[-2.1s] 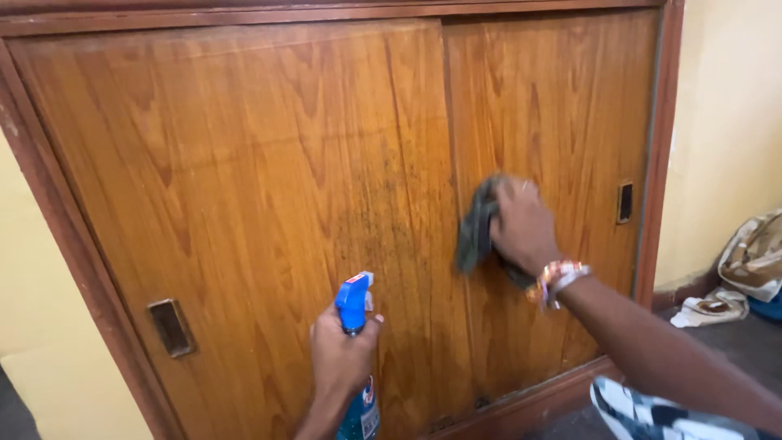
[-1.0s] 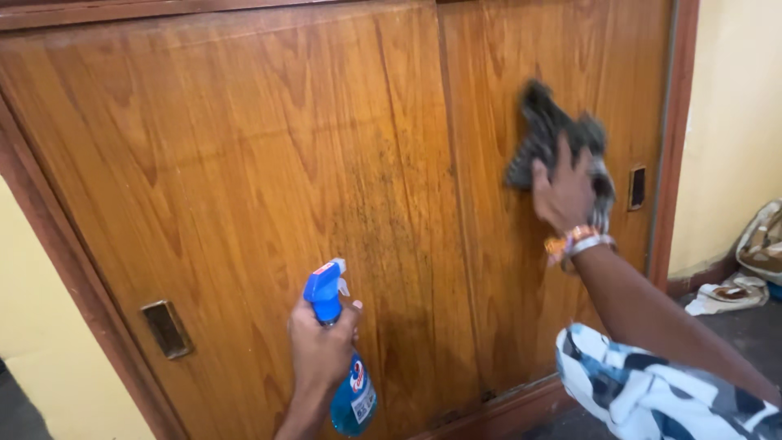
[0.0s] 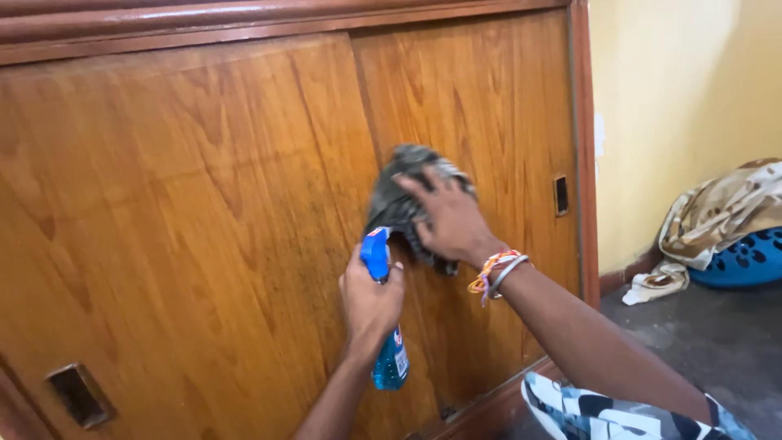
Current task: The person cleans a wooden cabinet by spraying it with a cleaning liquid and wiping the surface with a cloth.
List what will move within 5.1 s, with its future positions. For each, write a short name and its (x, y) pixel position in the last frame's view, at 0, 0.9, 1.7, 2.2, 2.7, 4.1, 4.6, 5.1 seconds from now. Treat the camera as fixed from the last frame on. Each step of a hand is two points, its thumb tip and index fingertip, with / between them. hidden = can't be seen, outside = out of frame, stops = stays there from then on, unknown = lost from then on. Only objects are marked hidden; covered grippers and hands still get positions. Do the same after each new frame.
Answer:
blue spray bottle: (385, 315) (387, 337) (351, 377) (265, 400) (273, 397) (304, 366) (321, 384) (330, 381)
dark checkered cloth: (415, 202) (397, 216) (395, 299) (299, 237) (355, 375) (483, 163) (518, 337) (433, 205)
left hand: (395, 263)/(382, 252) (396, 287)/(387, 277) (376, 314)/(364, 293) (284, 334)/(274, 326) (289, 328)/(280, 312) (324, 316)/(317, 310) (346, 331)/(337, 322) (352, 327)/(345, 321)
right hand: (421, 224)/(403, 178) (375, 253)/(375, 199) (390, 313)/(370, 277) (284, 290)/(261, 246) (343, 422)/(322, 422) (472, 165)/(470, 134) (505, 324)/(524, 292) (433, 222)/(432, 188)

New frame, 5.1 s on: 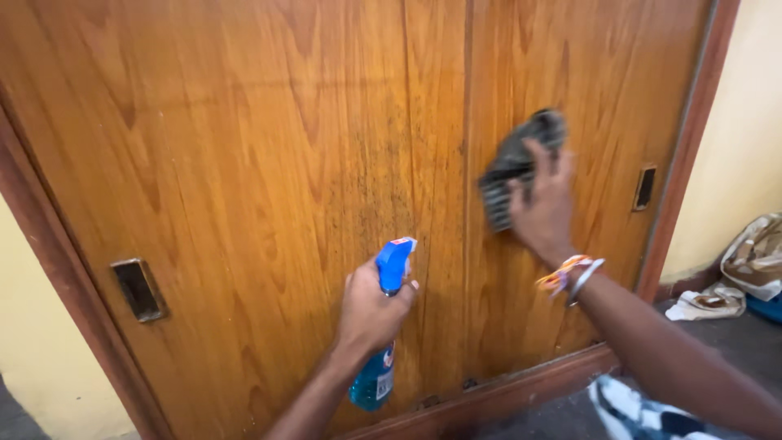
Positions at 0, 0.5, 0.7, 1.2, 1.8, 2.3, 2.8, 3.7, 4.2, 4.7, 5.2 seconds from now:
blue spray bottle: (381, 330) (369, 348) (362, 358) (343, 364) (311, 379) (304, 365) (277, 379) (268, 404) (319, 272) (383, 261) (379, 230)
dark checkered cloth: (522, 169) (483, 315) (481, 346) (434, 129) (386, 337) (350, 165) (360, 323) (366, 120) (532, 210) (515, 174) (440, 140)
left hand: (413, 281)/(406, 273) (404, 293)/(396, 288) (399, 300)/(388, 296) (377, 302)/(368, 297) (338, 311)/(331, 301) (319, 302)/(314, 298) (287, 313)/(280, 308) (283, 336)/(278, 334) (341, 207)/(334, 200) (410, 187)/(403, 185) (400, 155)/(392, 153)
right hand: (515, 187)/(528, 148) (484, 326)/(482, 296) (484, 344)/(479, 314) (405, 148)/(427, 99) (399, 374)/(360, 356) (324, 214)/(304, 163) (346, 381)/(320, 365) (354, 160)/(342, 116) (502, 215)/(535, 172) (493, 189)/(523, 131) (416, 185)/(392, 129)

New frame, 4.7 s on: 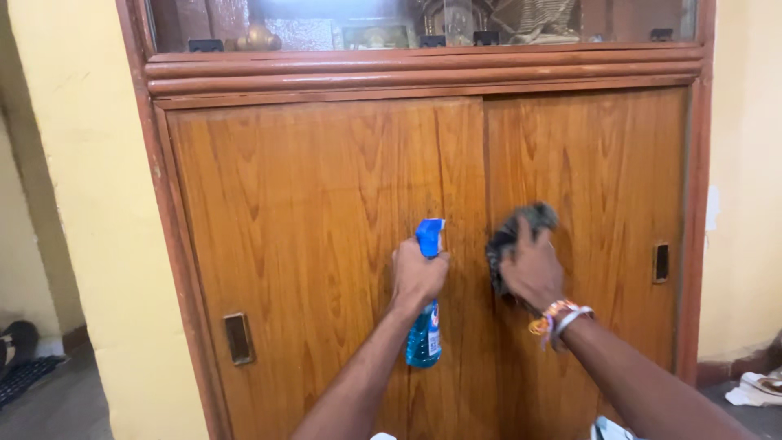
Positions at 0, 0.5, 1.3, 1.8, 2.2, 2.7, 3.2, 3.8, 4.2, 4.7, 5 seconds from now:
blue spray bottle: (425, 299) (423, 278) (392, 297) (351, 332) (344, 353) (371, 356) (348, 372) (362, 364) (393, 358) (404, 351) (429, 349)
dark checkered cloth: (518, 244) (461, 222) (421, 225) (413, 249) (484, 365) (471, 318) (416, 275) (480, 175) (571, 349) (575, 238) (483, 271)
left hand: (442, 251)/(437, 250) (435, 231)/(430, 230) (406, 248)/(399, 243) (368, 285)/(365, 282) (362, 299)/(359, 298) (388, 303)/(385, 303) (371, 318)/(369, 315) (374, 315)/(371, 310) (403, 312)/(400, 307) (417, 309)/(415, 306) (448, 306)/(445, 306)
right hand: (503, 255)/(521, 216) (447, 252)/(430, 216) (408, 255)/(394, 226) (409, 260)/(398, 218) (488, 321)/(509, 330) (455, 295)/(470, 276) (398, 314)/(381, 275) (472, 197)/(470, 156) (556, 303)/(586, 295) (540, 225)/(550, 235) (487, 287)/(495, 251)

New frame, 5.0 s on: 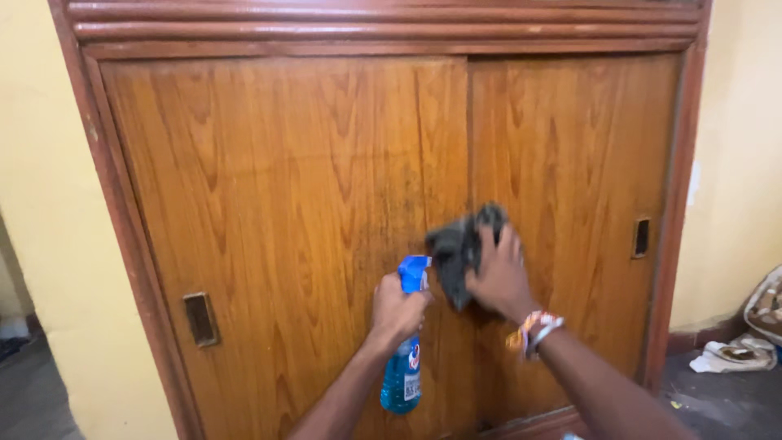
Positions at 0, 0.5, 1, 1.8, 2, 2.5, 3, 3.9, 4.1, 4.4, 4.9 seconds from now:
blue spray bottle: (406, 340) (397, 357) (375, 352) (372, 364) (363, 356) (313, 374) (286, 342) (317, 362) (333, 356) (368, 337) (384, 342)
dark checkered cloth: (467, 253) (489, 369) (496, 144) (497, 224) (465, 154) (370, 384) (329, 154) (477, 244) (513, 278) (541, 324) (494, 302)
left hand: (428, 293)/(424, 293) (422, 306)/(417, 302) (404, 308)/(402, 301) (404, 320)/(400, 311) (392, 314)/(389, 308) (330, 319)/(325, 316) (296, 289)/(292, 293) (334, 323)/(331, 320) (350, 321)/(347, 316) (389, 302)/(386, 299) (410, 308)/(406, 302)
right hand: (470, 270)/(481, 231) (492, 343)/(484, 335) (467, 163)/(490, 118) (506, 219)/(495, 192) (463, 146)/(473, 114) (383, 393)/(357, 402) (304, 200)/(282, 138) (447, 259)/(460, 222) (482, 290)/(502, 254) (515, 344)/(535, 312) (475, 317)/(484, 295)

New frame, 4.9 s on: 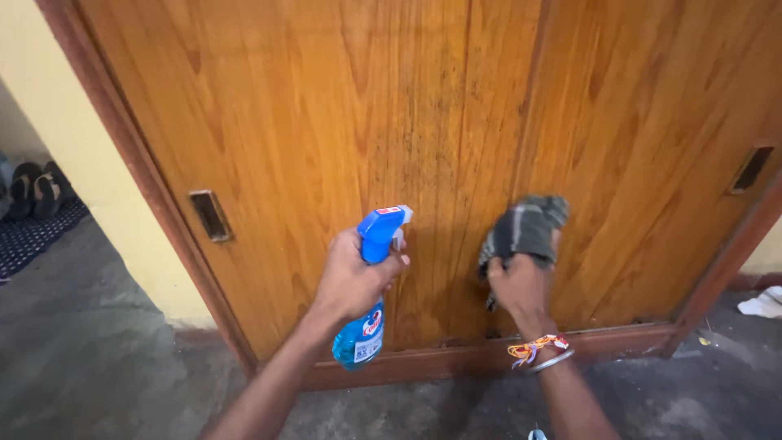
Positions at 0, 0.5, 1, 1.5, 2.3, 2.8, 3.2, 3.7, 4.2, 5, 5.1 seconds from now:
blue spray bottle: (368, 296) (428, 241) (422, 251) (393, 237) (343, 251) (394, 213) (397, 215) (452, 216) (447, 228) (425, 231) (429, 233)
dark checkered cloth: (523, 242) (563, 59) (617, 233) (510, 102) (564, 167) (530, 101) (659, 148) (581, 82) (635, 181) (652, 58) (636, 116)
left hand: (406, 259)/(401, 251) (466, 196)/(459, 191) (458, 205)/(452, 204) (426, 192)/(421, 192) (376, 204)/(371, 202) (430, 160)/(424, 156) (439, 171)/(434, 161) (498, 160)/(490, 161) (489, 175)/(482, 177) (462, 175)/(456, 176) (466, 177)/(462, 177)
right hand: (496, 255)/(514, 230) (555, 39)/outside (609, 215)/(661, 207) (469, 91)/(489, 59) (564, 177)/(595, 124) (471, 127)/(504, 50) (615, 170)/(649, 122) (559, 108)/(568, 44) (618, 181)/(676, 152) (608, 88)/(664, 9) (595, 130)/(659, 69)

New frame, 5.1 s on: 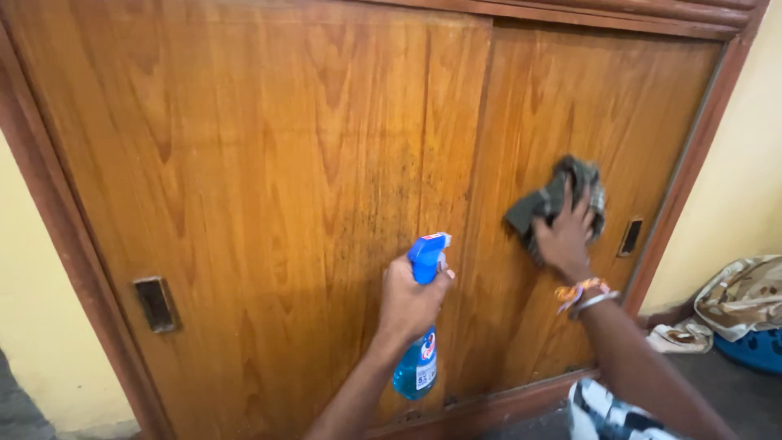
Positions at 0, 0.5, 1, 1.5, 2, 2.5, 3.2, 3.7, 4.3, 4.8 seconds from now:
blue spray bottle: (419, 323) (366, 373) (357, 347) (300, 379) (290, 383) (314, 383) (379, 354) (384, 364) (362, 363) (363, 333)
dark checkered cloth: (558, 210) (538, 308) (426, 166) (383, 291) (296, 256) (450, 231) (545, 262) (455, 283) (448, 184) (384, 223)
left hand: (449, 270)/(445, 270) (397, 312)/(391, 309) (378, 281)/(373, 280) (320, 319)/(313, 307) (303, 320)/(298, 310) (339, 332)/(330, 308) (402, 311)/(397, 306) (410, 315)/(406, 297) (390, 303)/(374, 290) (377, 268)/(369, 257)
right hand: (531, 219)/(569, 177) (525, 297)/(565, 280) (405, 194)/(424, 136) (364, 327)/(342, 303) (302, 304)/(267, 284) (434, 253)/(448, 212) (542, 254)/(564, 240) (445, 310)/(441, 272) (448, 211)/(434, 174) (380, 253)/(370, 227)

